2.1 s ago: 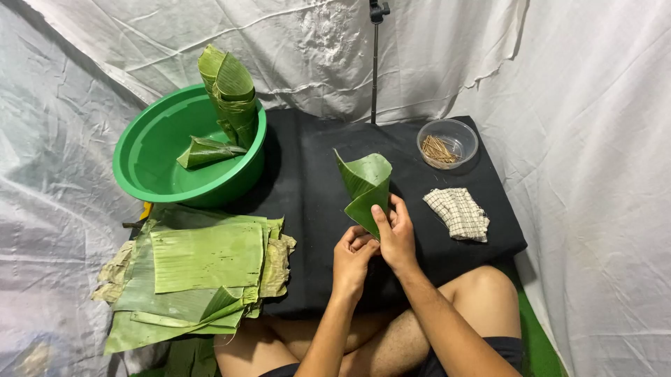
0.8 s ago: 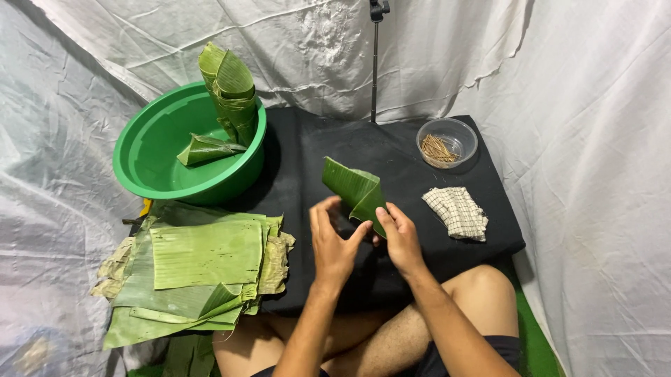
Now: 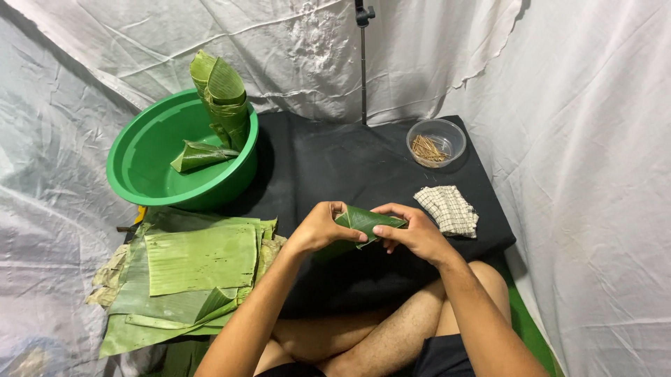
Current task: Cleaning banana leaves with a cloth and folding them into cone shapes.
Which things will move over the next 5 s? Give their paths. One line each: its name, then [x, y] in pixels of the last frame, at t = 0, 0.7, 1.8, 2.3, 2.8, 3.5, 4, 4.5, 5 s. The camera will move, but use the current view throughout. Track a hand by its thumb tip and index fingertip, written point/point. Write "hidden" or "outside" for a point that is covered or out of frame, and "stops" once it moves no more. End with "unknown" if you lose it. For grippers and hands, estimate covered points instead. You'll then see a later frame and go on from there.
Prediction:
dark green banana leaf cone: [362, 224] [399, 205] [420, 165] [419, 165] [418, 165] [417, 166] [377, 178] [347, 199] [345, 199]
thin wooden toothpick: hidden hidden hidden hidden hidden hidden [406, 158] [363, 211] [367, 202]
left hand: [361, 240]/[353, 224] [400, 225]/[395, 211] [421, 182]/[411, 172] [421, 183]/[408, 173] [422, 183]/[407, 174] [420, 183]/[407, 175] [382, 196]/[369, 185] [359, 215]/[347, 208] [358, 213]/[346, 208]
right hand: [378, 231]/[373, 215] [412, 221]/[407, 202] [437, 143]/[444, 147] [433, 132]/[434, 140] [423, 134]/[433, 140] [419, 147]/[432, 148] [406, 153]/[404, 151] [364, 215]/[364, 210] [369, 209]/[367, 197]

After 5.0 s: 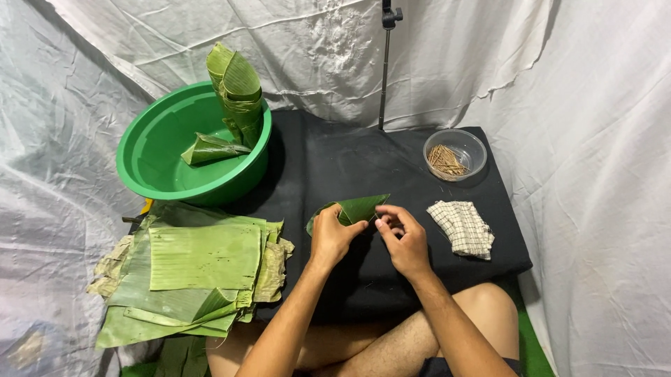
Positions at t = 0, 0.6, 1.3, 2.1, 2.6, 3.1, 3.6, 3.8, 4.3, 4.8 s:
dark green banana leaf cone: [354, 209] [358, 211] [358, 210] [360, 210] [363, 212] [363, 211] [363, 209] [363, 210] [356, 186] [363, 198]
left hand: [366, 226]/[354, 220] [368, 228]/[356, 220] [369, 226]/[356, 220] [370, 223]/[361, 220] [364, 219]/[355, 225] [364, 219]/[357, 223] [369, 224]/[351, 228] [367, 223]/[351, 229] [353, 221]/[362, 206] [354, 220]/[345, 206]
right hand: [378, 223]/[377, 210] [377, 222]/[379, 217] [379, 226]/[380, 223] [379, 228]/[377, 223] [376, 229]/[376, 224] [377, 226]/[376, 224] [375, 227]/[376, 225] [375, 227]/[379, 225] [369, 226]/[374, 202] [366, 224]/[373, 208]

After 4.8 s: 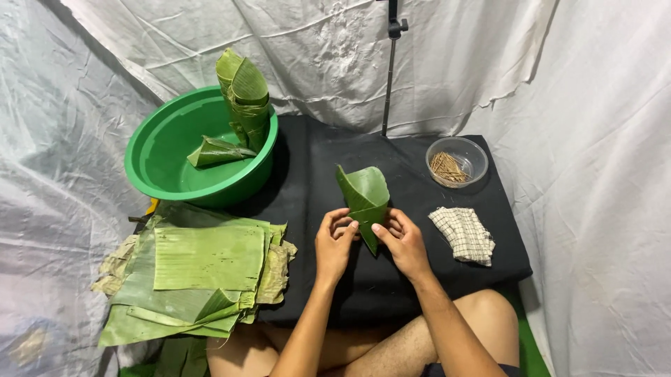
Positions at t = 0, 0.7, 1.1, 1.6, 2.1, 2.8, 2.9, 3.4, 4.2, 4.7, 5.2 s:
dark green banana leaf cone: [366, 203] [362, 197] [355, 206] [361, 207] [358, 207] [365, 203] [362, 201] [357, 202] [353, 220] [352, 205] [355, 179]
left hand: [357, 225]/[348, 211] [363, 229]/[359, 216] [361, 230]/[360, 220] [362, 233]/[359, 220] [365, 233]/[353, 217] [361, 229]/[358, 218] [371, 239]/[360, 221] [373, 242]/[361, 221] [371, 216]/[363, 201] [368, 212]/[365, 202] [371, 216]/[352, 196]
right hand: [369, 228]/[375, 213] [364, 241]/[376, 215] [375, 232]/[379, 209] [375, 231]/[376, 220] [376, 230]/[378, 217] [379, 226]/[383, 218] [379, 226]/[383, 217] [379, 230]/[380, 221] [370, 220]/[371, 208] [369, 217]/[370, 207] [375, 216]/[378, 207]

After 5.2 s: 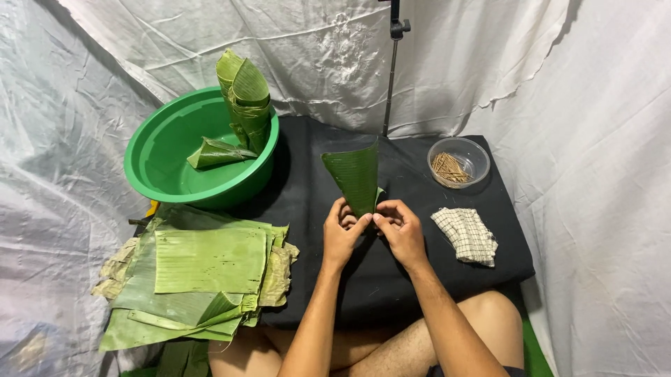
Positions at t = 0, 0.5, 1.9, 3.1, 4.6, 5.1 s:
dark green banana leaf cone: [355, 181] [364, 183] [363, 192] [360, 189] [362, 187] [373, 185]
left hand: [372, 218]/[352, 198] [371, 221]/[352, 193] [357, 211]/[350, 197] [371, 217]/[359, 198] [369, 225]/[352, 193] [374, 226]/[355, 197]

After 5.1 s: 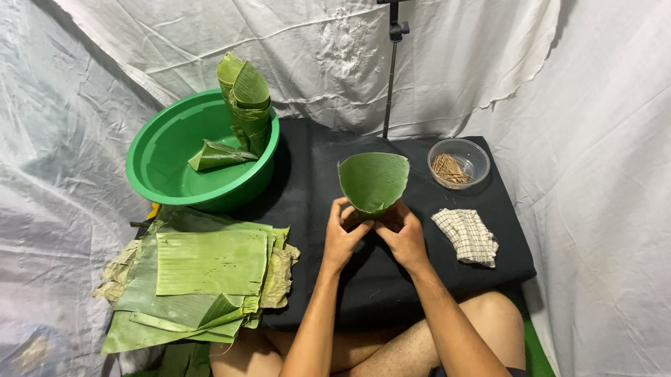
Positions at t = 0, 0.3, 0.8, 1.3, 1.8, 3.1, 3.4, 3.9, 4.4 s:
dark green banana leaf cone: [373, 185] [381, 189] [372, 197] [372, 198] [373, 214] [367, 192] [367, 194] [362, 210] [364, 214]
left hand: [374, 226]/[355, 197] [366, 216]/[359, 200] [346, 209]/[350, 205] [340, 204]/[341, 198] [340, 203]/[341, 199] [339, 203]/[333, 190] [338, 203]/[327, 193] [334, 207]/[328, 192] [343, 205]/[335, 191]
right hand: [365, 224]/[373, 206] [392, 217]/[391, 201] [412, 206]/[405, 194] [402, 212]/[405, 195] [403, 213]/[398, 199] [389, 216]/[392, 208] [398, 213]/[395, 206] [385, 214]/[384, 201] [388, 213]/[388, 199]

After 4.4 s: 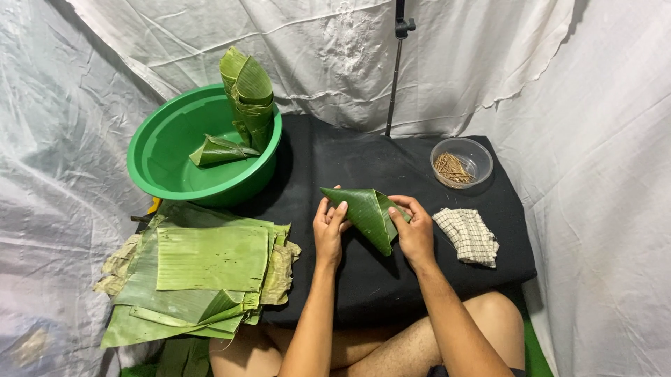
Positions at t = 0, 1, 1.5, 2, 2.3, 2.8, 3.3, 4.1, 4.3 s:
dark green banana leaf cone: [366, 214] [364, 200] [364, 197] [365, 194] [365, 192] [359, 194] [347, 194] [363, 220] [359, 218]
left hand: [345, 204]/[337, 190] [348, 203]/[344, 193] [344, 203]/[345, 191] [350, 204]/[350, 191] [349, 202]/[347, 190] [346, 211]/[348, 197] [342, 208]/[336, 194] [334, 202]/[337, 194] [326, 203]/[327, 191]
right hand: [390, 212]/[390, 199] [390, 216]/[389, 194] [389, 211]/[384, 202] [393, 207]/[386, 199] [391, 209]/[387, 197] [387, 213]/[378, 198] [369, 239]/[367, 202] [391, 213]/[387, 197] [388, 215]/[392, 195]

